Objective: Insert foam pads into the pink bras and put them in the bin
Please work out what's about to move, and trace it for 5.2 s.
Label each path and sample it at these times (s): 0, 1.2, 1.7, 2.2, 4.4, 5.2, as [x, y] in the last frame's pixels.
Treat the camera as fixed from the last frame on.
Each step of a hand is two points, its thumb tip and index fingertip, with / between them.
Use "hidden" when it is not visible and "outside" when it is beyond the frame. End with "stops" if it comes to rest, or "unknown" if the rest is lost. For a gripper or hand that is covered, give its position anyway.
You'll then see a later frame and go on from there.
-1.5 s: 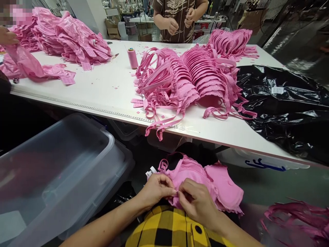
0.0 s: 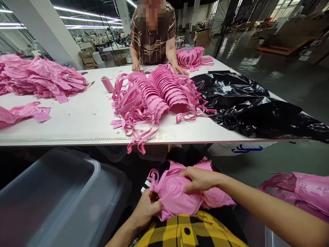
pink bra: [189, 189] [184, 187] [182, 187] [181, 188] [184, 193] [185, 192]
left hand: [171, 203]/[171, 194] [174, 204]/[177, 192] [170, 213]/[171, 209] unknown
right hand: [187, 190]/[186, 187] [180, 189]/[179, 195] [179, 195]/[180, 203] [182, 181]/[178, 180] [181, 182]/[189, 187] [179, 179]/[182, 181]

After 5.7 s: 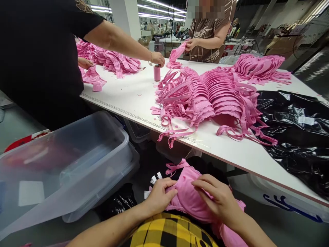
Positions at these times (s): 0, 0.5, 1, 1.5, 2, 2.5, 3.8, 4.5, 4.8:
pink bra: [198, 199] [201, 202] [204, 203] [212, 211] [219, 208] [214, 202] [207, 208] [208, 213] [210, 206]
left hand: [177, 191]/[182, 192] [181, 193]/[184, 197] [185, 187]/[190, 188] [185, 184]/[191, 186] [195, 178]/[200, 182] [193, 165]/[196, 162] [196, 194]/[196, 175] [198, 196]/[200, 187] [194, 191]/[191, 187]
right hand: [200, 186]/[192, 184] [187, 188]/[182, 190] [191, 183]/[186, 183] [191, 188]/[189, 190] [206, 195]/[205, 192] [201, 180]/[211, 183] [201, 191]/[214, 193] [207, 196]/[214, 201] [209, 176]/[206, 176]

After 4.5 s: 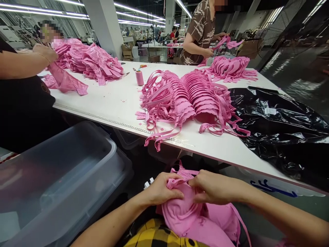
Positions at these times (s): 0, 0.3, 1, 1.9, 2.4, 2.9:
pink bra: [195, 211] [196, 205] [190, 207] [193, 211] [190, 209] [186, 196]
left hand: [185, 197]/[187, 186] [182, 192]/[179, 188] [174, 188]/[175, 178] [174, 180]/[179, 188] [174, 176]/[179, 178] [158, 172]/[158, 169]
right hand: [194, 195]/[200, 198] [193, 175]/[190, 175] [185, 195]/[194, 200] [182, 182]/[175, 182] [184, 171]/[185, 179] [199, 203]/[189, 181]

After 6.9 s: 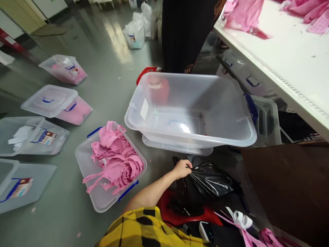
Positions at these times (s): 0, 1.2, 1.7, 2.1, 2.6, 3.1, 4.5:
filled black plastic bag: [208, 182] hidden outside outside hidden hidden hidden

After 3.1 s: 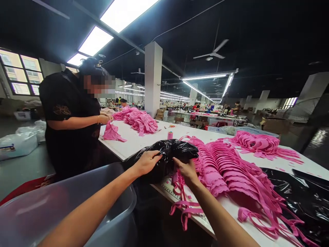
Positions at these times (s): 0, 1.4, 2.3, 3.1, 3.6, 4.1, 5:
filled black plastic bag: [162, 159] [160, 168] [160, 166] [162, 167] [163, 158] [166, 165] [165, 163]
left hand: [160, 154]/[161, 159] [180, 168]/[180, 163] [173, 169]/[174, 169] [171, 170]/[174, 171] [154, 137]/[155, 137] [171, 145]/[170, 139] [163, 167]/[165, 168]
right hand: [174, 156]/[174, 155] [181, 168]/[177, 165] [181, 172]/[181, 172] [179, 170]/[182, 170] [197, 172]/[198, 172] [171, 171]/[168, 171] [168, 173]/[173, 182]

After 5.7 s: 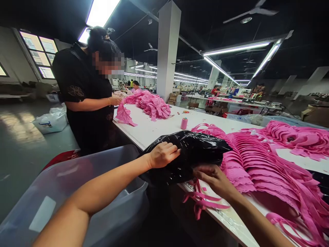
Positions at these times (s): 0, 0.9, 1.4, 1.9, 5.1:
filled black plastic bag: [182, 156] [182, 159] [174, 150] [174, 132] [163, 145]
left hand: [177, 154]/[178, 154] [172, 145]/[175, 148] [163, 117]/[162, 118] [167, 105]/[166, 104] unknown
right hand: [193, 172]/[192, 180] [191, 164]/[188, 168] [186, 187]/[184, 165] [177, 158]/[171, 156] [178, 159]/[176, 145]

